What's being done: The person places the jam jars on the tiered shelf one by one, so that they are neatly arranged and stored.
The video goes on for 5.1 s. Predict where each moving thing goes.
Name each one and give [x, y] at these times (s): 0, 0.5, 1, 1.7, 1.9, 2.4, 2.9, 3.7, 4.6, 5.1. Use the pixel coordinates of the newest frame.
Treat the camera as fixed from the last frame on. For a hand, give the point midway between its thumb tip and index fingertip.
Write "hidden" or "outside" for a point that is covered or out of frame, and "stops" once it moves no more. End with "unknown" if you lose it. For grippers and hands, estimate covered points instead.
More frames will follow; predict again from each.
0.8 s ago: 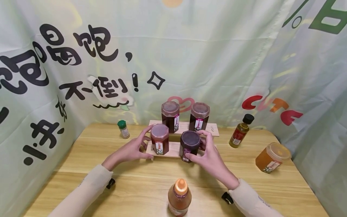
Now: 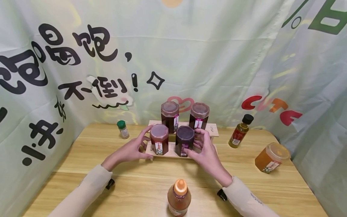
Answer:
orange jam jar: [272, 158] [272, 158] [272, 158] [272, 158] [272, 158] [272, 158] [272, 158] [261, 161] [229, 153] [214, 147]
right hand: [193, 142] [194, 142] [210, 143] [257, 139] [271, 139] [285, 146] [281, 154] [268, 157] [235, 148] [219, 143]

